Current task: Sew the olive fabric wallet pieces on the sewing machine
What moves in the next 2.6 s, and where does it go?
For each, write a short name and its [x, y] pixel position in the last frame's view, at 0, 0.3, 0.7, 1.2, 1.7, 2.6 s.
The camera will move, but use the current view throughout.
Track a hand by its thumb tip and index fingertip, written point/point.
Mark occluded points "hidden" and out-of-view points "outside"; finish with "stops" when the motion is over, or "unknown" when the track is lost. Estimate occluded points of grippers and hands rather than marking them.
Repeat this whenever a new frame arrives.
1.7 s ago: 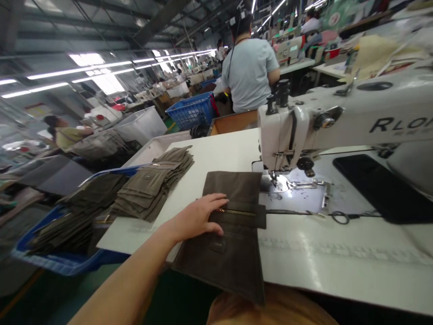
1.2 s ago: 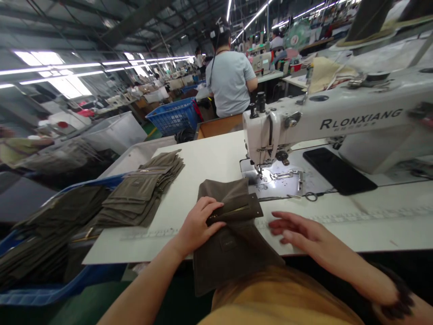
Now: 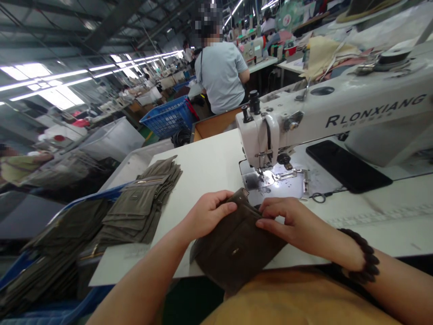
olive fabric zippered wallet piece: [237, 242] [241, 242] [242, 242] [239, 241] [237, 237] [241, 226]
left hand: [237, 205]/[241, 205] [243, 204]/[244, 206] [243, 205]/[245, 209] [239, 201]/[236, 211] [242, 196]/[237, 204] [251, 189]/[248, 194]
right hand: [256, 222]/[267, 234] [261, 222]/[273, 237] [261, 223]/[275, 238] [265, 231]/[280, 238] [263, 225]/[263, 217] [273, 213]/[259, 209]

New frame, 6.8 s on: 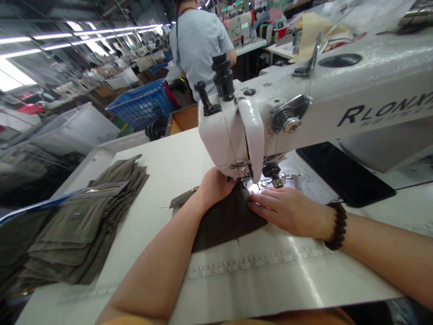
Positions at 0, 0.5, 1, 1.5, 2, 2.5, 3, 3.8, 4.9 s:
olive fabric zippered wallet piece: [222, 217] [223, 218] [223, 217] [221, 216] [220, 216] [220, 215] [220, 213] [219, 206] [211, 204]
right hand: [262, 210]/[251, 208] [262, 216]/[255, 215] [264, 219]/[258, 218] [262, 222]/[257, 223] [260, 222]/[255, 222] [258, 220]/[250, 217] [259, 220]/[248, 214] [256, 210]/[248, 207] [259, 220]/[264, 225]

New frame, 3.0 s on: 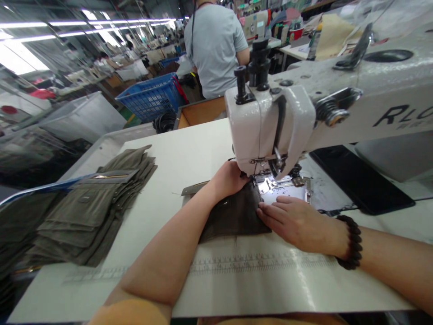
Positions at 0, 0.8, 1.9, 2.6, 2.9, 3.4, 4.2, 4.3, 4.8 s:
olive fabric zippered wallet piece: [229, 209] [227, 202] [221, 199] [223, 198] [223, 197] [222, 198] [222, 199] [221, 197] [221, 194]
left hand: [248, 175]/[252, 173] [242, 171]/[247, 168] [256, 209]/[259, 212] [259, 222]/[264, 218] [261, 223]/[262, 220] [245, 202]/[252, 199] [253, 215]/[260, 206] [252, 214]/[261, 205] [253, 205]/[259, 199]
right hand: [271, 219]/[258, 212] [267, 209]/[258, 205] [269, 219]/[273, 225] [275, 230]/[280, 234] [274, 229]/[281, 234] [268, 227]/[263, 217] [273, 225]/[270, 230] [272, 222]/[270, 229] [266, 217]/[266, 221]

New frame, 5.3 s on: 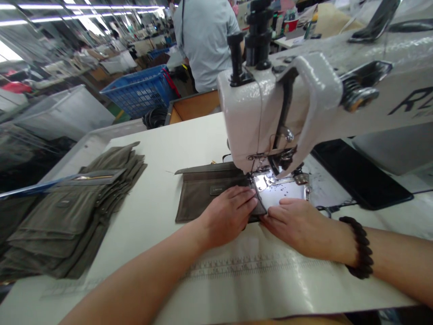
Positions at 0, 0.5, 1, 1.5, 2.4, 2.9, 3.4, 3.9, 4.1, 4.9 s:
olive fabric zippered wallet piece: [216, 192] [216, 193] [215, 191] [215, 192] [217, 192] [217, 192] [218, 193] [218, 192] [217, 191] [212, 175]
metal swing-arm seam guide: [306, 190] [307, 200] [267, 182] [270, 184] stops
left hand: [252, 212]/[258, 202] [251, 211]/[259, 204] [250, 210]/[258, 204] [247, 199]/[257, 198] [254, 215]/[260, 207] [257, 215]/[261, 209] [256, 215]/[261, 209] [254, 214]/[260, 209] [252, 214]/[261, 208] [246, 196]/[250, 191]
right hand: [266, 219]/[267, 225] [305, 211]/[296, 198] [266, 188]/[274, 188] [269, 217]/[260, 210] [273, 223]/[268, 219] [275, 226]/[271, 222] [275, 223]/[279, 218] [277, 226]/[263, 215] [278, 225]/[263, 214] [263, 207]/[256, 194]

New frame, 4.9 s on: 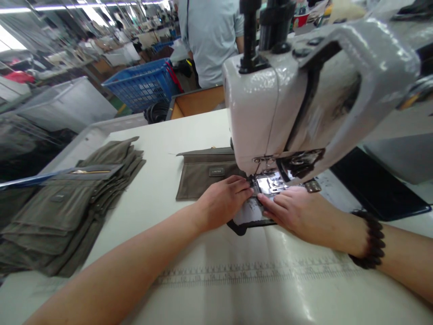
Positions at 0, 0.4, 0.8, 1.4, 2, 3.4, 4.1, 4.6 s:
olive fabric zippered wallet piece: [213, 174] [212, 170] [212, 169] [207, 221] [211, 223] [227, 272] [247, 270] [240, 262]
left hand: [248, 199]/[253, 193] [247, 190]/[249, 188] [246, 187]/[249, 186] [253, 197]/[248, 193] [250, 200]/[246, 192] [209, 227]/[213, 219] [246, 322]/[272, 289] [211, 277]/[206, 230]
right hand: [266, 212]/[258, 197] [266, 213]/[258, 198] [264, 212]/[259, 198] [265, 213]/[259, 199] [265, 211]/[261, 200] [280, 262]/[274, 220] outside [264, 207]/[257, 195]

